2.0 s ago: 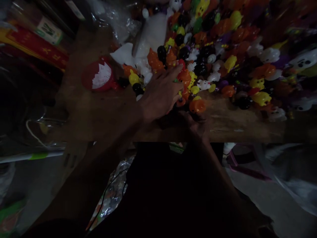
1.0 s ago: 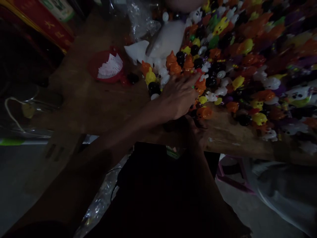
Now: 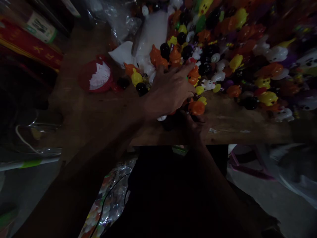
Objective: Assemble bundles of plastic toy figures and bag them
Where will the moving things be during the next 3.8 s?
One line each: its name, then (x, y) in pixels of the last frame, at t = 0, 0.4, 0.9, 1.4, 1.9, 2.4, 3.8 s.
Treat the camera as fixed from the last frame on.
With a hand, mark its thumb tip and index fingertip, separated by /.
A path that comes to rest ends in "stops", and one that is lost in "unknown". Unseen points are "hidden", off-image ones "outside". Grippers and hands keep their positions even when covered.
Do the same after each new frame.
orange pumpkin toy stick: (197, 108) (192, 104) (190, 103) (187, 98) (177, 105) stops
left hand: (191, 92)/(192, 95) (193, 90)/(193, 95) (201, 93)/(194, 95) (191, 104)/(197, 94) (185, 108)/(202, 80) (181, 108)/(183, 99) (176, 111)/(184, 99)
right hand: (182, 110)/(182, 110) (182, 109)/(179, 109) (180, 109)/(178, 107) (179, 109)/(176, 104) (197, 107)/(199, 104) (196, 105)/(193, 100) (181, 109)/(173, 101)

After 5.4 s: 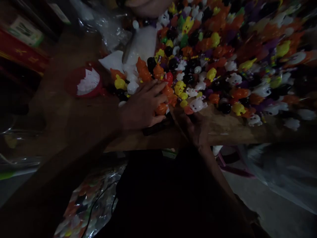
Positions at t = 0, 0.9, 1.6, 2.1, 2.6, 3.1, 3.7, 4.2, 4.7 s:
white cat toy stick: (197, 105) (174, 107) (170, 106) (188, 94) stops
yellow toy stick with red collar: (239, 108) (239, 108) (239, 108) (221, 114) (204, 119) (189, 127) (185, 124) (173, 128) (172, 128)
left hand: (162, 116)/(165, 103) (163, 118)/(171, 99) (174, 109)/(179, 102) (145, 147)/(147, 146) (160, 132)/(162, 127) (161, 135)/(163, 128) (157, 134)/(156, 132) (159, 132)/(160, 128) (158, 132)/(160, 127)
right hand: (181, 116)/(180, 114) (167, 113)/(166, 115) (167, 115)/(166, 119) (234, 111)/(237, 102) (202, 126)/(205, 119) (194, 121)/(190, 112) (182, 134)/(180, 130) (163, 130)/(165, 132) (164, 130)/(167, 134)

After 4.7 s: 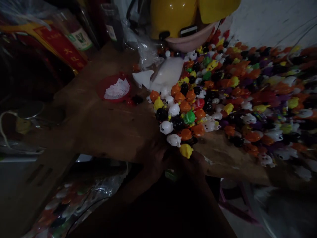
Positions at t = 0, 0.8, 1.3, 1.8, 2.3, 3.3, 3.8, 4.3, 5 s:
yellow toy stick with red collar: (186, 151) (174, 166) (174, 187) (223, 173) (210, 175) (209, 174) (212, 212) (220, 186) (214, 178)
left hand: (171, 151)/(173, 146) (171, 149)/(173, 150) (184, 169)/(187, 163) (201, 152)/(202, 148) (193, 151)/(194, 147) (191, 148)/(191, 148) (191, 167)/(193, 164) (197, 156)/(200, 151) (194, 152)/(196, 148)
right hand: (179, 151)/(179, 156) (177, 157)/(172, 155) (223, 132)/(212, 125) unknown

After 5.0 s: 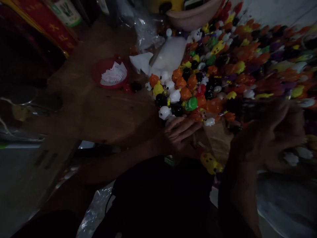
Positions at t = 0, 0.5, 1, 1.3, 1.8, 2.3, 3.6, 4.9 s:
yellow toy stick with red collar: (211, 163) (182, 154) (162, 149) (171, 141) (158, 146) (158, 138) (157, 140) (202, 142)
orange pumpkin toy stick with black collar: hidden (203, 129) (224, 128) (224, 135) (207, 136) (209, 139) (179, 134) (177, 137)

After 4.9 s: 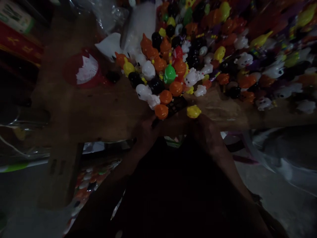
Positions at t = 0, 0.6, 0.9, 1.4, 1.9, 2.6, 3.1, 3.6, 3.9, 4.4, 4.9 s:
yellow toy stick with red collar: (194, 112) (192, 100) (189, 108) (176, 109) (174, 111) stops
white ghost toy stick: hidden hidden hidden hidden hidden (253, 59) (211, 104) (209, 113) (213, 98) (190, 101) (184, 102)
left hand: (163, 120)/(163, 115) (162, 121)/(162, 120) (162, 121)/(161, 119) (164, 121)/(162, 121) (175, 121)/(175, 99) (178, 115)/(181, 100) (177, 113)/(181, 101) (182, 110)/(188, 91) (179, 110)/(183, 89) (178, 113)/(184, 84) (172, 93)/(174, 50)
right hand: (192, 123)/(187, 119) (182, 118)/(181, 119) (173, 111)/(173, 113) (173, 112)/(171, 117) (169, 119)/(167, 119) (209, 82)/(210, 77) (206, 111)/(200, 109) (199, 117)/(197, 113) (191, 109)/(190, 108) (181, 109)/(178, 111) (177, 110)/(177, 116)

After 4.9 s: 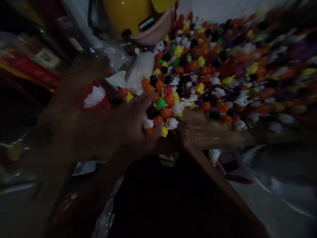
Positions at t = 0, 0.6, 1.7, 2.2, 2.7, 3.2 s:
orange pumpkin toy stick with white collar: hidden hidden hidden (205, 113) (183, 117) (173, 119)
left hand: (159, 118)/(159, 90) (178, 124)/(181, 102) (184, 115)/(189, 96) (176, 115)/(183, 105) (179, 111)/(184, 107) unknown
right hand: (167, 129)/(167, 134) (230, 110)/(225, 106) (203, 124)/(200, 119) (190, 124)/(190, 123) (176, 125)/(174, 124) (175, 125)/(173, 124)

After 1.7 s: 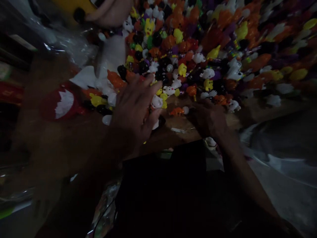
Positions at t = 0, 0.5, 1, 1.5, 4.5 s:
orange pumpkin toy stick with white collar: hidden (183, 102) (159, 111) (148, 115) (148, 115)
left hand: (157, 110)/(159, 83) (155, 109)/(161, 95) (157, 104)/(164, 97) unknown
right hand: (192, 112)/(189, 106) (176, 115)/(177, 113) (161, 119)/(160, 117) (160, 119)/(159, 117) unknown

